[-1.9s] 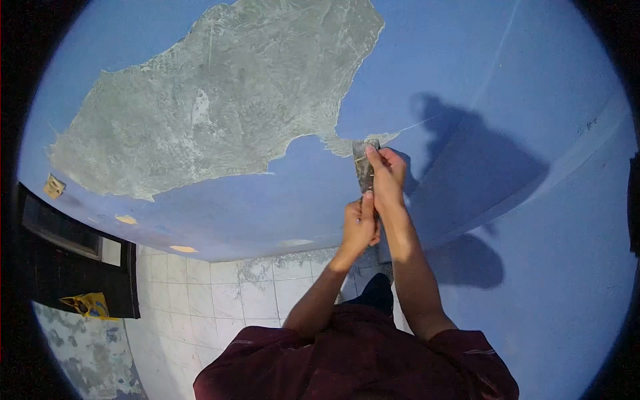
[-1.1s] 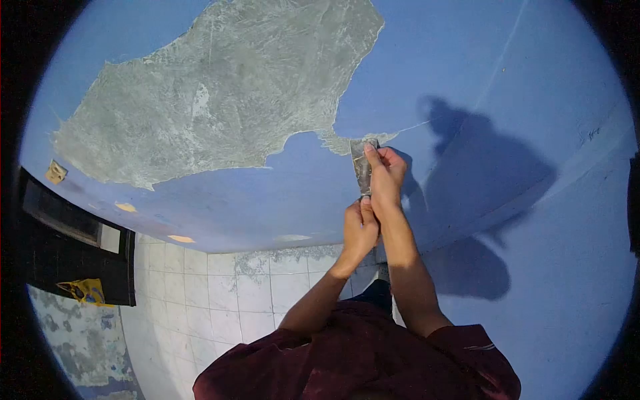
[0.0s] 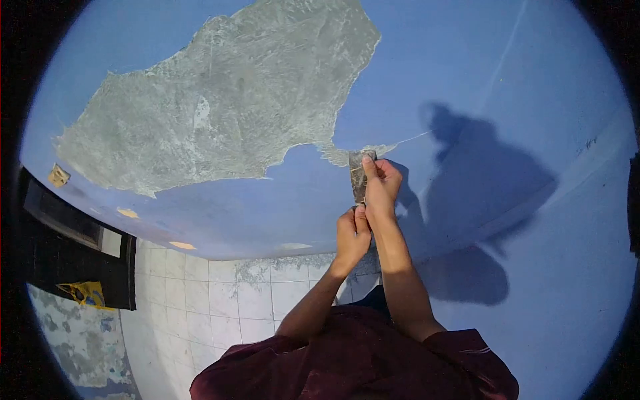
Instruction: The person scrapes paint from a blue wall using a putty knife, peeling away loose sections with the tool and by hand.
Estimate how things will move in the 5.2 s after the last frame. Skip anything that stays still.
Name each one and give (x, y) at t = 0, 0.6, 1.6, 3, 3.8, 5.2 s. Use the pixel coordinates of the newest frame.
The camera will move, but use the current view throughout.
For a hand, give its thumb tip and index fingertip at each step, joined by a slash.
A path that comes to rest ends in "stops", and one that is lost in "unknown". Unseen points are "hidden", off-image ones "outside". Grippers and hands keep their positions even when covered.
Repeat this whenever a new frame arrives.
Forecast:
left hand: (360, 205)/(369, 219) (369, 202)/(381, 217) (372, 200)/(383, 213) (370, 204)/(377, 217) (370, 204)/(378, 223) (370, 200)/(379, 218)
right hand: (367, 157)/(368, 171) (367, 154)/(369, 168) (387, 166)/(390, 174) (374, 168)/(374, 181) (371, 165)/(371, 176) (371, 164)/(371, 174)

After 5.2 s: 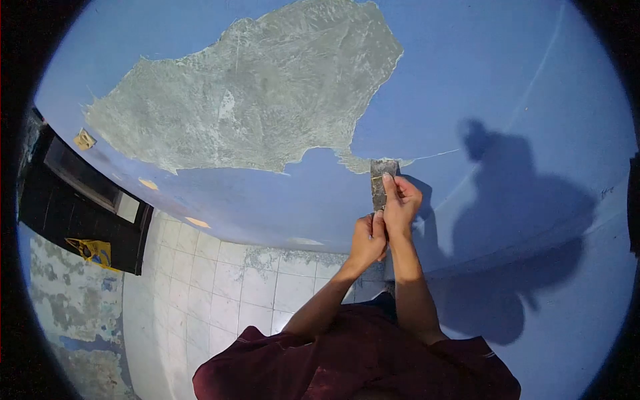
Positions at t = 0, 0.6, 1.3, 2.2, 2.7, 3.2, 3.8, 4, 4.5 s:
metal putty knife with dark handle: (379, 197) (375, 197) (390, 195) (394, 202) (392, 199) (396, 198) (391, 197) (396, 196) (401, 175)
left hand: (380, 211)/(386, 230) (374, 210)/(378, 228) (390, 210)/(399, 228) (395, 215)/(406, 233) (395, 213)/(400, 233) (397, 212)/(402, 234) (393, 210)/(397, 230) (398, 207)/(405, 225) (400, 191)/(400, 208)
right hand: (386, 176)/(385, 186) (386, 175)/(385, 187) (411, 199)/(422, 187) (397, 183)/(398, 187) (400, 175)/(403, 191) (403, 176)/(404, 188) (399, 174)/(404, 192) (399, 173)/(408, 191) (411, 148)/(409, 165)

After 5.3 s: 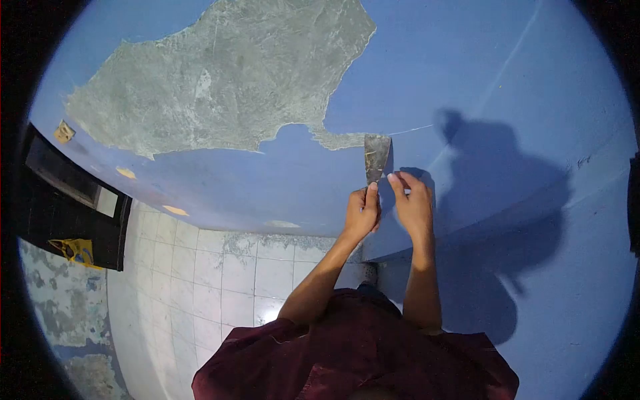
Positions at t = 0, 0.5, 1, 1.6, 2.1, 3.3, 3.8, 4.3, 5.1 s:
metal putty knife with dark handle: (374, 171) (374, 174) (335, 175) (333, 171) (334, 170) (323, 170) (308, 169) (308, 165) (302, 163)
left hand: (374, 183)/(375, 207) (374, 185)/(377, 209) (334, 186)/(339, 210) (335, 184)/(341, 209) (337, 183)/(344, 205) (318, 186)/(310, 203) (297, 194)/(303, 188) (295, 188)/(295, 179) (290, 182)/(288, 173)
right hand: (392, 176)/(397, 177) (379, 157)/(377, 163) (338, 154)/(341, 169) (336, 150)/(345, 168) (338, 149)/(344, 165) (351, 205)/(352, 195) (319, 149)/(320, 162) (323, 144)/(325, 148) (326, 151)/(322, 158)

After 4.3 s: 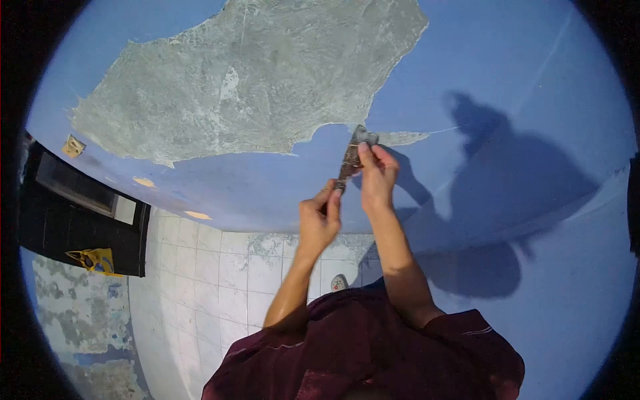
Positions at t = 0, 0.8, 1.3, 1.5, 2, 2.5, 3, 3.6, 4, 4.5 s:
metal putty knife with dark handle: (348, 167) (343, 165) (334, 165) (347, 159) (328, 163) (332, 160) (330, 153) (337, 163) (333, 161) (332, 154)
left hand: (336, 192)/(335, 182) (332, 187)/(329, 177) (322, 182)/(319, 173) (331, 176)/(327, 166) (315, 181)/(313, 176) (320, 180)/(315, 182) (321, 176)/(315, 169) (327, 190)/(326, 177) (319, 189)/(320, 167) (319, 179)/(316, 166)
right hand: (363, 144)/(365, 149) (368, 152)/(363, 159) (369, 244)/(378, 234) (367, 253)/(377, 241) (367, 203)/(363, 193) (354, 134)/(347, 138) (352, 133)/(343, 138) (358, 138)/(353, 139) (357, 134)/(350, 140) (356, 132)/(350, 136)

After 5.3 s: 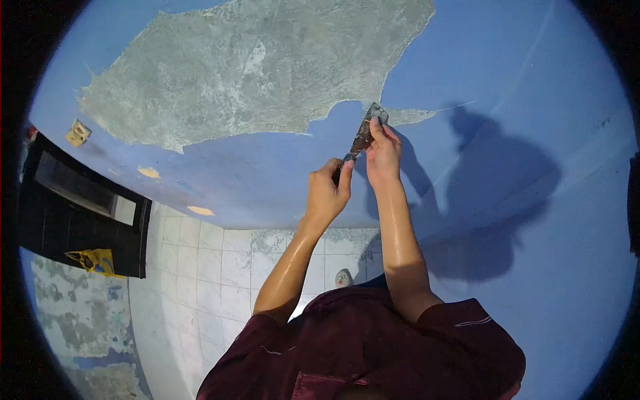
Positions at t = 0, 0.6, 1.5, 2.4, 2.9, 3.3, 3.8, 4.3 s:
metal putty knife with dark handle: (358, 145) (359, 140) (363, 146) (389, 145) (395, 145) (385, 158) (379, 152) (377, 152)
left hand: (348, 162)/(343, 165) (353, 157)/(345, 167) (361, 163)/(356, 175) (394, 159)/(397, 178) (401, 157)/(405, 177) (390, 173)/(389, 189) (379, 166)/(377, 181) (377, 167)/(372, 183)
right hand: (377, 119)/(373, 124) (377, 113)/(370, 120) (385, 126)/(376, 130) (409, 301)/(408, 312) (407, 298)/(402, 307) (406, 287)/(410, 296) (382, 133)/(382, 135) (384, 128)/(387, 134)

